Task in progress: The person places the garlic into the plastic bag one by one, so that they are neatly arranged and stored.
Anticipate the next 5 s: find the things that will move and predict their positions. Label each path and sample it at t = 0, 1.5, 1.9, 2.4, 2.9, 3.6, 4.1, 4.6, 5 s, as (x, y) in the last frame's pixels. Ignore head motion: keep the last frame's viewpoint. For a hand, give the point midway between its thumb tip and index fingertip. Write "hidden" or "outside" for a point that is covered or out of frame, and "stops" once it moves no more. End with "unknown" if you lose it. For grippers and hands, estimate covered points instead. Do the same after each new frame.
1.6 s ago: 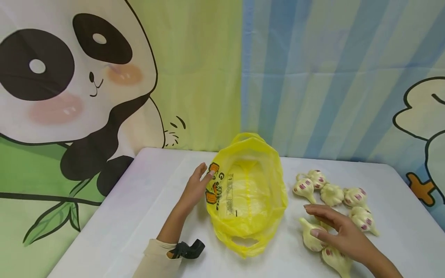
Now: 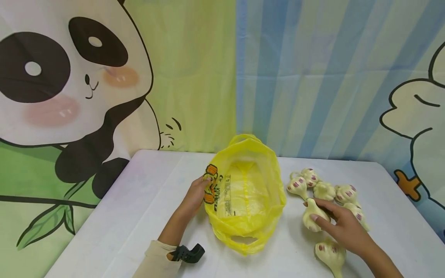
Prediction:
garlic bulb: (314, 218) (296, 181) (278, 172) (268, 161) (255, 159) (251, 169) (247, 181) (248, 190) (248, 190)
right hand: (310, 209) (293, 171) (275, 163) (264, 153) (251, 151) (243, 165) (239, 180) stops

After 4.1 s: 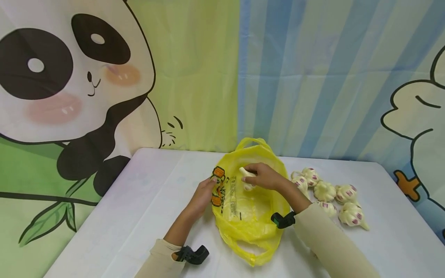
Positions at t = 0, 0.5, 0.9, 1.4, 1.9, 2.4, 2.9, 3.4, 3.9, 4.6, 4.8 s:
garlic bulb: (249, 180) (250, 189) stops
right hand: (240, 179) (240, 176) (239, 176) (241, 170) (254, 167) (275, 176) (290, 189) (305, 203) (316, 218) (326, 231) (327, 236)

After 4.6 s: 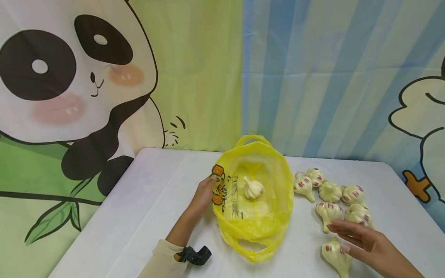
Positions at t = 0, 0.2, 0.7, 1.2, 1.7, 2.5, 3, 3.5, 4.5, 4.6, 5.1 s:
garlic bulb: (337, 255) (337, 255) (337, 255) (338, 255) (338, 254) (335, 244) (327, 234) (315, 226) (306, 201) (304, 199) (298, 188)
right hand: (332, 232) (333, 238) (333, 244) (334, 250) (334, 247) (329, 236) (320, 228) (310, 220) (302, 197) (301, 195) (294, 183)

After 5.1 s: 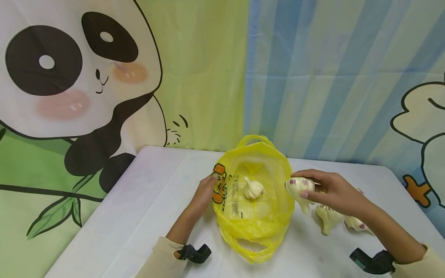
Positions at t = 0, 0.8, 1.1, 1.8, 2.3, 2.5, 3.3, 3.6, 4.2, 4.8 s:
garlic bulb: (300, 189) (281, 167) (266, 160) (257, 165) (260, 172) (264, 179) (272, 193) stops
right hand: (296, 185) (277, 165) (262, 158) (251, 162) (255, 168) (255, 170) (256, 173) (258, 172) (268, 167) (281, 168)

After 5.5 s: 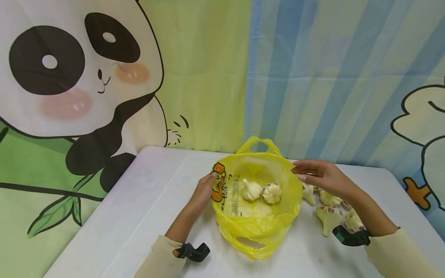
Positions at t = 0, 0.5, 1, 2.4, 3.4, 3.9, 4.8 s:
right hand: (296, 172) (310, 180) (317, 190) (322, 202) (313, 214) stops

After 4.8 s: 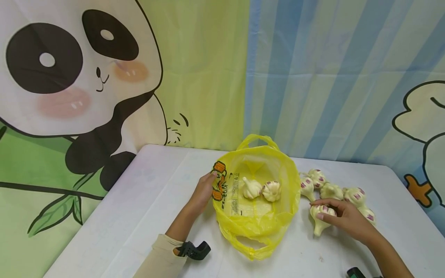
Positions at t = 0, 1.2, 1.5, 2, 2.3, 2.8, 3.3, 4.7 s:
garlic bulb: (322, 216) (324, 202) (327, 198) (325, 190) (318, 185) (307, 177) (297, 176) (263, 175)
right hand: (314, 209) (317, 196) (320, 191) (317, 183) (312, 179) (300, 170) (290, 170) (255, 172)

